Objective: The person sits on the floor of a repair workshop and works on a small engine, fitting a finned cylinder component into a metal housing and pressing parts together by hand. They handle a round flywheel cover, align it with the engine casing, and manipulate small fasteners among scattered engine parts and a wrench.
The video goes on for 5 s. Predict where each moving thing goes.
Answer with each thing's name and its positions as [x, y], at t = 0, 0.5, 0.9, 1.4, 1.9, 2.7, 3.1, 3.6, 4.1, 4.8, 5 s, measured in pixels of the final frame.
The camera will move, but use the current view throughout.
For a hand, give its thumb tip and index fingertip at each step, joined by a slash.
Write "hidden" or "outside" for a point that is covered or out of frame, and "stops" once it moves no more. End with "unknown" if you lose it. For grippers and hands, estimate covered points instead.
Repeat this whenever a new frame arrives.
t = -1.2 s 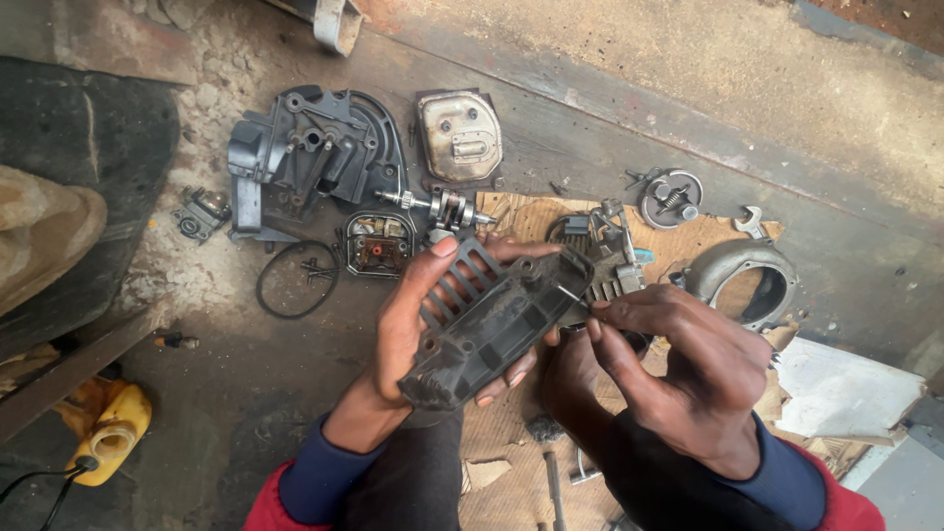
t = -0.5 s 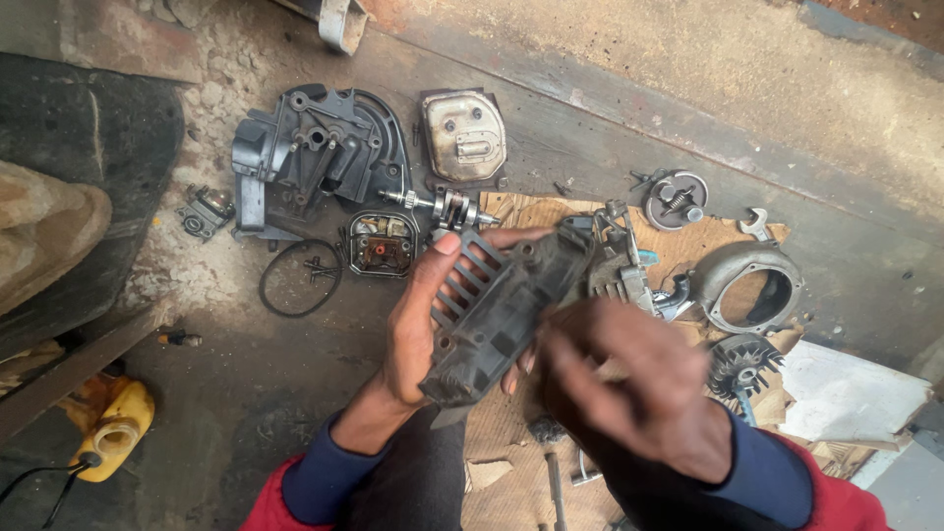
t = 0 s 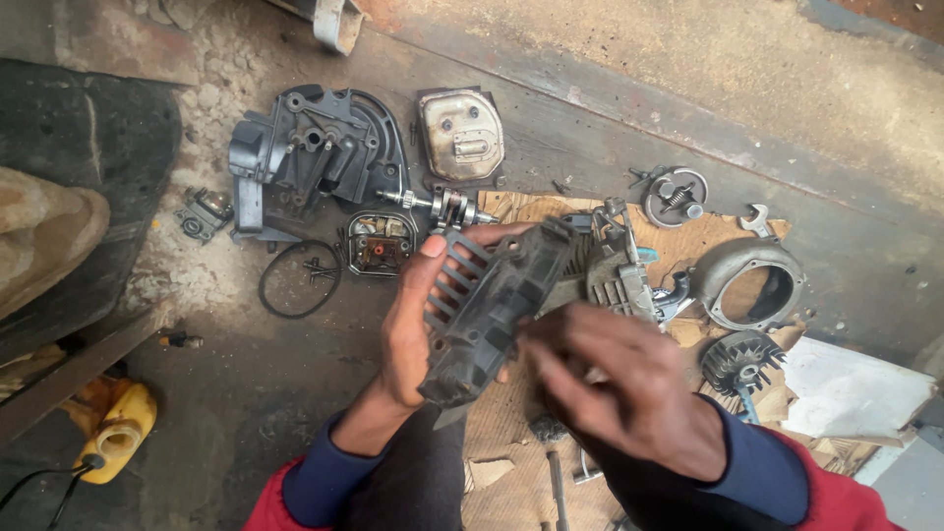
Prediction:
black plastic slotted engine cover: [493, 310] [491, 309] [499, 310] [505, 314] [509, 320] [510, 324] [515, 324] [515, 326] [511, 322] stops
thin metal scraping tool: hidden [500, 326] [494, 336] [486, 348] [494, 354] [494, 356] [499, 352] [502, 356] [506, 347] [499, 347] [498, 345]
left hand: [426, 237]/[525, 232] [424, 234]/[524, 235] [430, 241]/[502, 245] [446, 249]/[507, 254] [454, 255]/[520, 270] [460, 250]/[519, 272] [492, 301]/[504, 256] [507, 315]/[503, 256] [487, 291]/[497, 248] [470, 280]/[512, 263] [466, 276]/[510, 261]
right hand: [537, 354]/[531, 328] [535, 356]/[535, 331] [558, 328]/[558, 307] [543, 388]/[521, 356] [548, 399]/[517, 357] [550, 400]/[520, 360] [556, 392]/[524, 349] [560, 406]/[527, 355] [554, 391]/[529, 347] stops

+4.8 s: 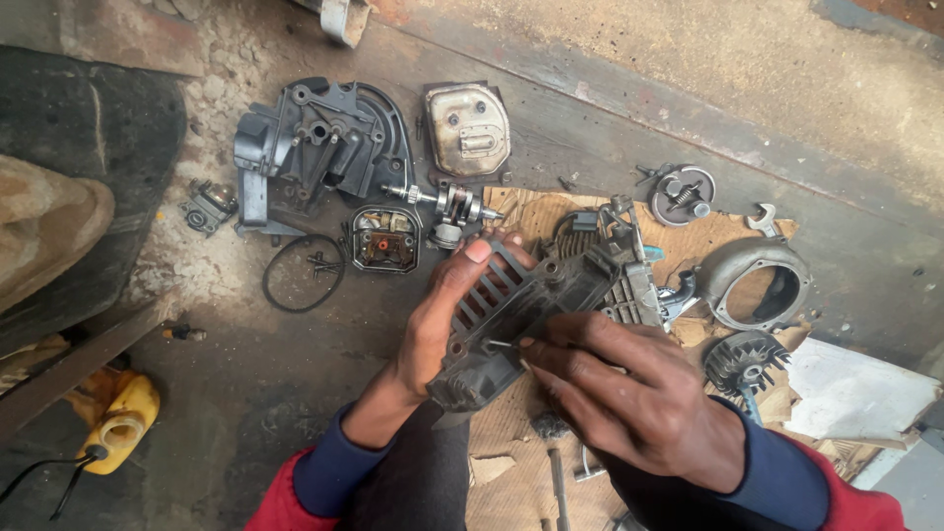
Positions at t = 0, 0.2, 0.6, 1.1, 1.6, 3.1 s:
thin metal scraping tool: [503, 344] [502, 342] [499, 345] [499, 350] hidden [549, 298]
left hand: [475, 276]/[516, 260] [470, 272]/[514, 258] [471, 270]/[514, 250] [465, 261]/[511, 259] [461, 252]/[516, 256] [502, 306]/[483, 241]
right hand: [555, 383]/[532, 345] [555, 384]/[529, 343] [554, 388]/[527, 350] [554, 388]/[522, 350] [571, 379]/[553, 347] [579, 346]/[569, 312]

